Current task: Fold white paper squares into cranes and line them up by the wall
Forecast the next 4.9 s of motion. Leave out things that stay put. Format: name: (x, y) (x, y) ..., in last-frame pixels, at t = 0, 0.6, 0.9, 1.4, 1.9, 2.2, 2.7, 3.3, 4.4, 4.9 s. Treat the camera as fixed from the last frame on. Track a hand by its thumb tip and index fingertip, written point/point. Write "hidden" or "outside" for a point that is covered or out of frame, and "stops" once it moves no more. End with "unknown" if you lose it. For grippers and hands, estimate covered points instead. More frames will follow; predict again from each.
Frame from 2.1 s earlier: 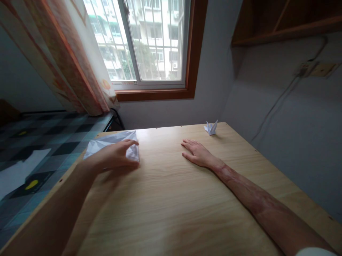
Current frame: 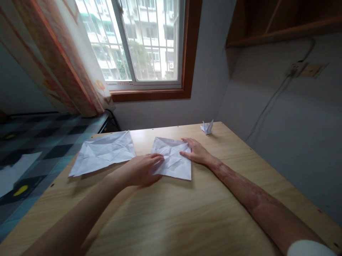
white paper square: (172, 158) (167, 155) (167, 158) (172, 162) (169, 148) (171, 153) (170, 156) (168, 156) (167, 168) (172, 163)
left hand: (159, 177)/(165, 162) (155, 153)/(153, 152) (159, 153)/(155, 146) (156, 166)/(164, 167) (155, 153)/(152, 160) (155, 155)/(152, 144) (165, 164)/(166, 158) (156, 146)/(153, 148) (165, 162)/(164, 158) (166, 165)/(171, 162)
right hand: (181, 153)/(180, 140) (193, 143)/(179, 147) (189, 145)/(179, 144) (179, 163)/(176, 157) (189, 140)/(180, 145) (184, 152)/(183, 134) (179, 165)/(173, 151) (182, 148)/(182, 151) (182, 185)/(170, 163) (183, 169)/(173, 164)

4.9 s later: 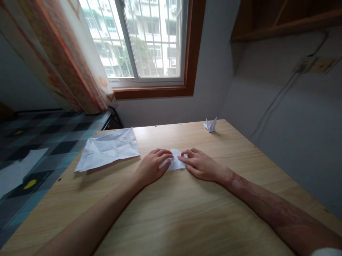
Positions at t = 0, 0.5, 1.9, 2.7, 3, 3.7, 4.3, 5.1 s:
white paper square: (175, 160) (177, 162) (182, 161) (178, 162) (180, 162) (178, 160) (178, 166) (178, 167)
left hand: (170, 162)/(174, 159) (177, 169)/(178, 167) (170, 161)/(174, 159) (179, 171)/(181, 159) (177, 170)/(181, 159) (168, 163)/(172, 157) (165, 163)/(173, 159) (171, 164)/(169, 163)
right hand: (187, 166)/(176, 160) (189, 169)/(180, 169) (188, 156)/(188, 152) (186, 169)/(180, 166) (187, 164)/(186, 166) (182, 165)/(179, 155) (187, 163)/(177, 155) (184, 166)/(176, 154)

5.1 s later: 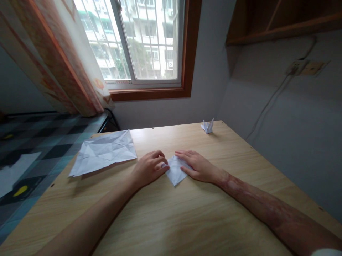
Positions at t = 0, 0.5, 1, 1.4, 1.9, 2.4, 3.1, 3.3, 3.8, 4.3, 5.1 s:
left hand: (168, 166)/(167, 165) (169, 166)/(168, 163) (172, 172)/(173, 167) (171, 171)/(171, 164) (171, 171)/(172, 164) (171, 170)/(170, 165) (171, 166)/(163, 164) (171, 167)/(162, 166) (170, 170)/(172, 163) (171, 170)/(174, 163) (177, 185)/(179, 168)
right hand: (181, 168)/(173, 156) (181, 167)/(184, 164) (182, 164)/(183, 158) (186, 160)/(180, 159) (184, 161)/(180, 161) (181, 170)/(179, 171) (181, 168)/(181, 165) (181, 169)/(182, 165) (181, 171)/(179, 168) (181, 172)/(178, 167) (188, 169)/(181, 173)

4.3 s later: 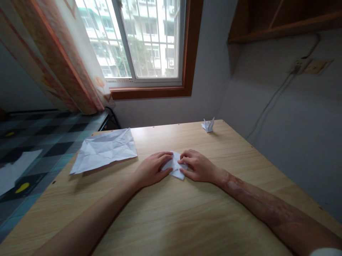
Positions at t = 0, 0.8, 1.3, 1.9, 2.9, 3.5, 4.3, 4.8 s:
white paper square: (176, 165) (176, 166) (176, 162) (177, 159) (182, 167) (182, 166) (176, 167) (174, 167)
left hand: (171, 169)/(174, 162) (177, 183)/(179, 167) (172, 172)/(176, 167) (170, 158)/(169, 158) (179, 174)/(176, 176) (180, 179)/(180, 169) (174, 166)/(175, 160) (172, 166)/(174, 154)
right hand: (181, 171)/(179, 166) (188, 168)/(181, 171) (183, 170)/(178, 165) (184, 161)/(182, 155) (184, 157)/(186, 155) (184, 155)/(185, 154) (182, 165)/(176, 162) (183, 172)/(172, 171)

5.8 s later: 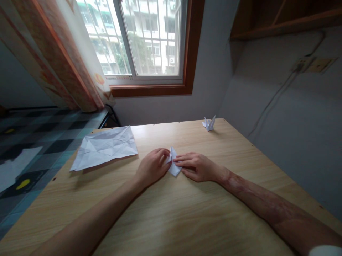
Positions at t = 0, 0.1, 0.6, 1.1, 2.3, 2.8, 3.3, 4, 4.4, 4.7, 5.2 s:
white paper square: (173, 163) (174, 162) (175, 162) (176, 158) (175, 159) (174, 159) (176, 162) (176, 160) (178, 161) (179, 161) (182, 164)
left hand: (170, 161)/(170, 159) (174, 166)/(175, 161) (174, 178)/(176, 164) (172, 163)/(170, 167) (164, 176)/(172, 176) (166, 164)/(168, 168) (175, 168)/(171, 163) (167, 160)/(170, 161) (173, 166)/(174, 162) (173, 166)/(172, 163) (174, 169)/(176, 161)
right hand: (183, 172)/(173, 168) (183, 171)/(174, 167) (181, 170)/(178, 165) (182, 164)/(183, 167) (190, 167)/(184, 172) (190, 162)/(181, 162) (181, 172)/(177, 156) (185, 160)/(180, 150) (184, 161)/(181, 152) (186, 157)/(183, 153) (189, 151)/(191, 157)

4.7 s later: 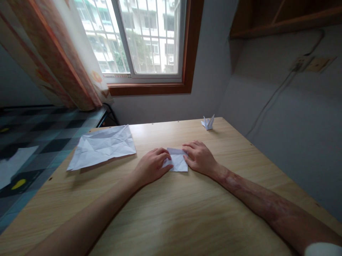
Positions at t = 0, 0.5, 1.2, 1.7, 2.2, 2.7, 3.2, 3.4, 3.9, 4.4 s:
white paper square: (177, 160) (181, 163) (175, 163) (172, 159) (173, 160) (175, 165) (173, 169) (175, 169) (177, 168) (173, 167)
left hand: (172, 165)/(171, 162) (173, 168)/(174, 160) (174, 172)/(173, 164) (175, 171)/(176, 160) (170, 163)/(170, 164) (170, 157)/(169, 163) (175, 162)/(166, 164) (175, 161)/(166, 167) (177, 161)/(173, 166) (173, 156)/(168, 167)
right hand: (185, 156)/(182, 152) (187, 150)/(190, 156) (180, 174)/(173, 164) (180, 180)/(172, 164) (182, 165)/(175, 164) (182, 163)/(175, 157) (180, 165)/(173, 165) (179, 166)/(174, 165) (178, 163)/(171, 160) (180, 166)/(172, 159)

